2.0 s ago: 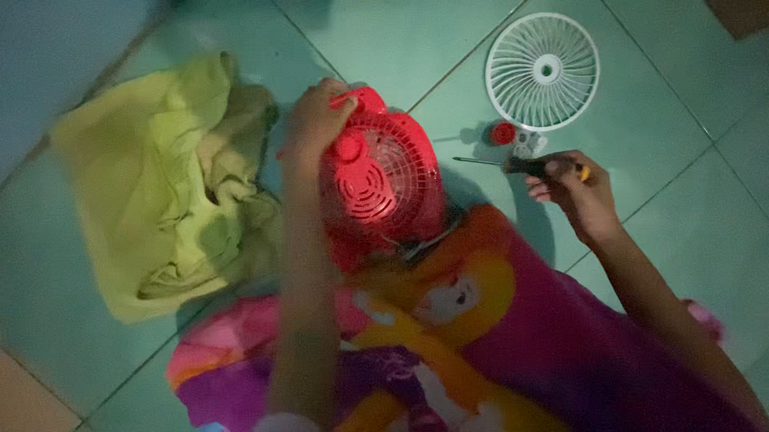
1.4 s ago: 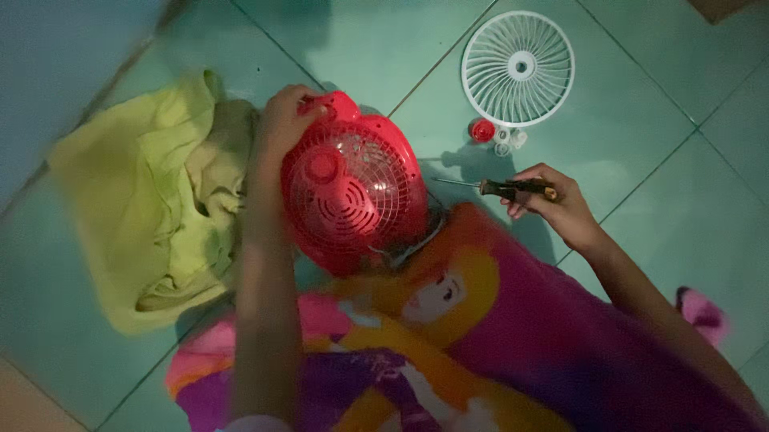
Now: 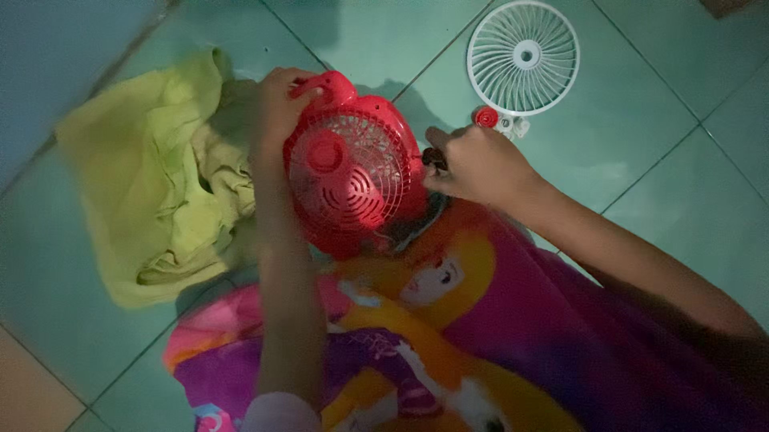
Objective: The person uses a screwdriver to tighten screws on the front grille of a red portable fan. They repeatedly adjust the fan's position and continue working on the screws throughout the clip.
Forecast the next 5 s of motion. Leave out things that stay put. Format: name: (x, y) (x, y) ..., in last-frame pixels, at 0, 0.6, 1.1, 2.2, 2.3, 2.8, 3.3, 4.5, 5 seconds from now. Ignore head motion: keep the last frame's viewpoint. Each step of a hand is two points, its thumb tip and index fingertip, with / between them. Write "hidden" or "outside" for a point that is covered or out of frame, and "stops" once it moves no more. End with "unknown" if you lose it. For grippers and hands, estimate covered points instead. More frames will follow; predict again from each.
screwdriver with black and yellow handle: (433, 157) (410, 125) hidden (416, 146) (413, 146) (414, 141) (419, 151) (396, 133) (417, 148)
left hand: (319, 91)/(312, 77) (327, 91)/(321, 76) (322, 82)/(320, 70) (430, 151)/(406, 132) (427, 147)/(397, 132) (426, 160)/(415, 129) (430, 152)/(413, 124) (426, 147)/(405, 122) (436, 146)/(397, 124)
right hand: (432, 175)/(437, 143) (417, 130)/(403, 98) (422, 154)/(416, 134) (405, 131)/(442, 150) (395, 127)/(430, 137) (429, 144)/(416, 126) (424, 181)/(394, 143) (434, 138)/(420, 134) (429, 142)/(442, 136)

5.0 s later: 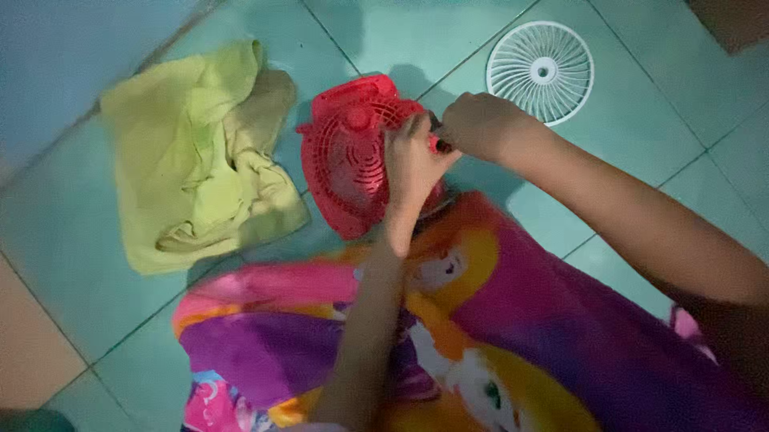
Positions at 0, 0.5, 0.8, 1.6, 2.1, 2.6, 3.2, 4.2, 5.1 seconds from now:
screwdriver with black and yellow handle: (443, 144) (429, 131) (421, 120) (439, 141) (433, 129) (441, 139) (439, 133) (438, 132) (436, 141)
left hand: (461, 144)/(428, 120) (443, 155)/(437, 135) (443, 146)/(433, 113) (454, 157)/(441, 117) (448, 150)/(445, 127) (453, 145)/(435, 127) (407, 136)/(401, 113) (409, 143)/(407, 124) (425, 142)/(410, 125)
right hand: (455, 139)/(468, 135) (444, 136)/(443, 130) (446, 141)/(428, 138) (457, 150)/(461, 144) (469, 133)/(467, 130) (435, 141)/(473, 117) (438, 149)/(449, 122) (431, 146)/(430, 124) (436, 154)/(424, 141)

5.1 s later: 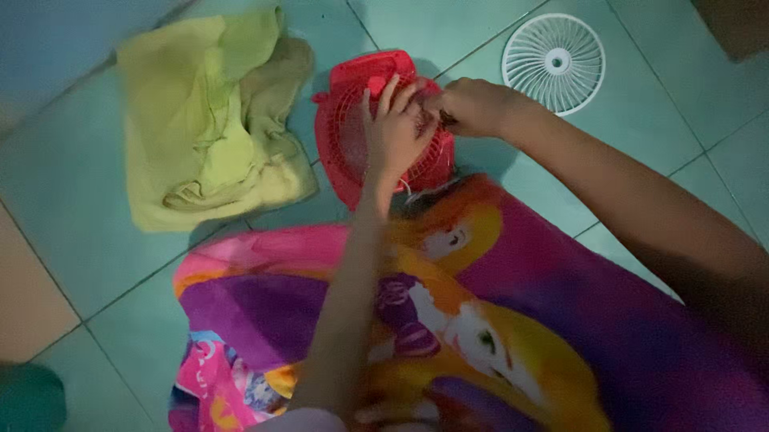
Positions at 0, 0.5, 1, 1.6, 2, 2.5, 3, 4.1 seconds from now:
screwdriver with black and yellow handle: (447, 118) (452, 117) (437, 122) (447, 117) (436, 116) (445, 120) (440, 103) (443, 119)
left hand: (436, 120)/(423, 103) (440, 129)/(436, 126) (451, 121)/(429, 114) (452, 131)/(446, 115) (449, 131)/(432, 125) (459, 119)/(433, 116) (449, 127)/(441, 101) (459, 127)/(438, 102)
right hand: (446, 130)/(436, 118) (446, 132)/(443, 122) (446, 107)/(465, 109) (466, 128)/(429, 94) (447, 137)/(430, 116) (436, 96)/(468, 115) (441, 115)/(440, 84) (448, 105)/(457, 96)

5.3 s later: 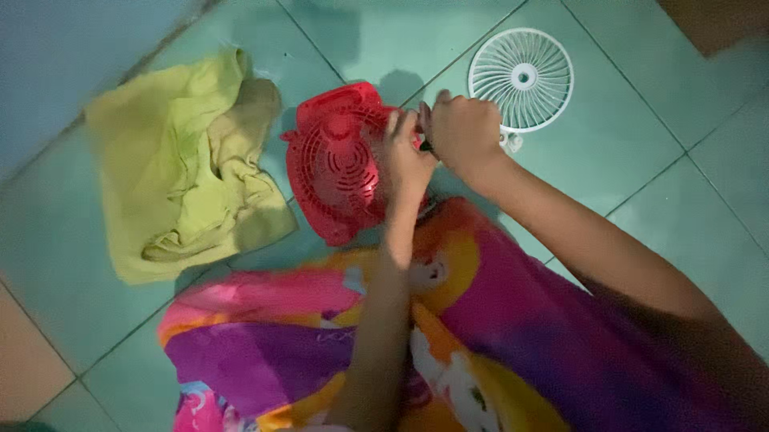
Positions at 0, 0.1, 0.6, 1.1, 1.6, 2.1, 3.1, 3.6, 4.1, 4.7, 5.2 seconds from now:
screwdriver with black and yellow handle: (427, 144) (425, 137) (409, 134) (426, 132) (445, 150) (454, 153) (503, 183) (480, 160) (461, 159) (443, 152) (432, 148)
left hand: (442, 141)/(420, 123) (442, 141)/(421, 120) (422, 162)/(416, 131) (437, 142)/(415, 119) (367, 128)/(343, 109) (342, 102)/(332, 93) (336, 86)/(332, 73) (336, 88)/(332, 76) (337, 88)/(332, 76) (331, 89)/(327, 79) (336, 93)/(331, 83)
right hand: (422, 104)/(450, 113) (421, 118)/(458, 130) (419, 157)/(406, 121) (418, 118)/(451, 112) (424, 148)/(441, 121) (439, 168)/(441, 151) (520, 177)/(518, 181) (489, 157)/(497, 156) (456, 168)/(474, 152) (451, 169)/(429, 144) (417, 135)/(459, 136)

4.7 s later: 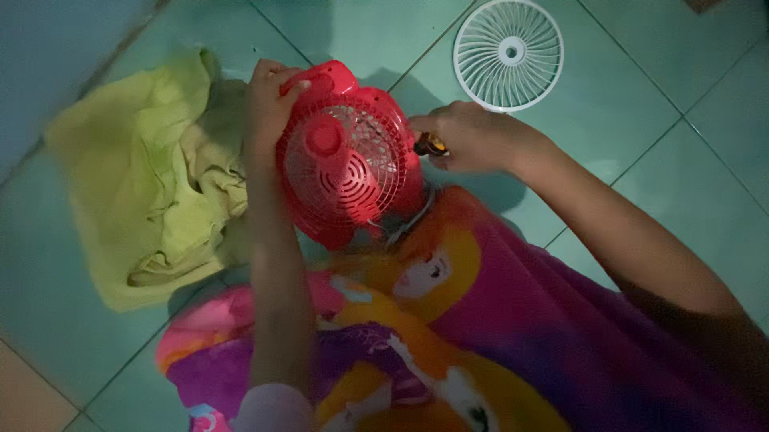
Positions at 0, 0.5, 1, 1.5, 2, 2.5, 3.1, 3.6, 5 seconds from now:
red portable fan: (347, 157) (350, 162) (360, 162) (345, 161) (332, 168) (336, 164) (334, 173) (335, 171) (351, 171)
screwdriver with black and yellow handle: (427, 145) (415, 141) (424, 133) (406, 135) (416, 141) (417, 134) (408, 148) (414, 143) (470, 162)
left hand: (305, 86)/(300, 74) (312, 88)/(306, 78) (308, 74)/(303, 56) (423, 146)/(413, 117) (438, 137)/(408, 121) (424, 154)/(414, 123) (425, 145)/(399, 131) (423, 157)/(408, 130) (282, 119)/(274, 107)
right hand: (436, 163)/(410, 138) (397, 130)/(443, 125) (426, 148)/(416, 104) (400, 125)/(405, 122) (414, 116)/(449, 130) (416, 145)/(419, 127) (406, 139)/(400, 122) (428, 158)/(414, 144) (471, 181)/(473, 150)

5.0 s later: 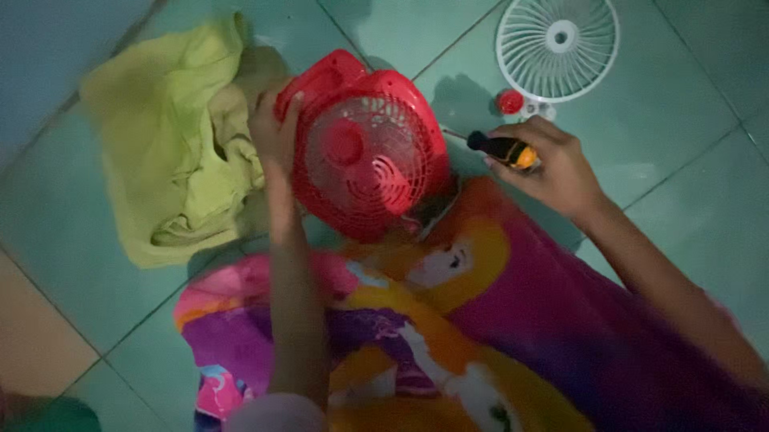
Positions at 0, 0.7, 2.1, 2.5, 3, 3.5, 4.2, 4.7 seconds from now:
screwdriver with black and yellow handle: (490, 145) (483, 138) (447, 126) (445, 127) (434, 126) stops
left hand: (297, 93)/(290, 79) (299, 93)/(291, 78) (301, 87)/(299, 77) (302, 81)/(301, 77) (334, 66)/(330, 53) (393, 110)/(405, 78) (446, 149)/(427, 117) (440, 137)/(422, 101)
right hand: (490, 165)/(494, 132) (488, 137)/(499, 130) (445, 129)/(470, 102) (447, 135)/(451, 113) (419, 118)/(443, 88) (436, 143)/(426, 118) (411, 156)/(419, 92) (439, 136)/(461, 140)

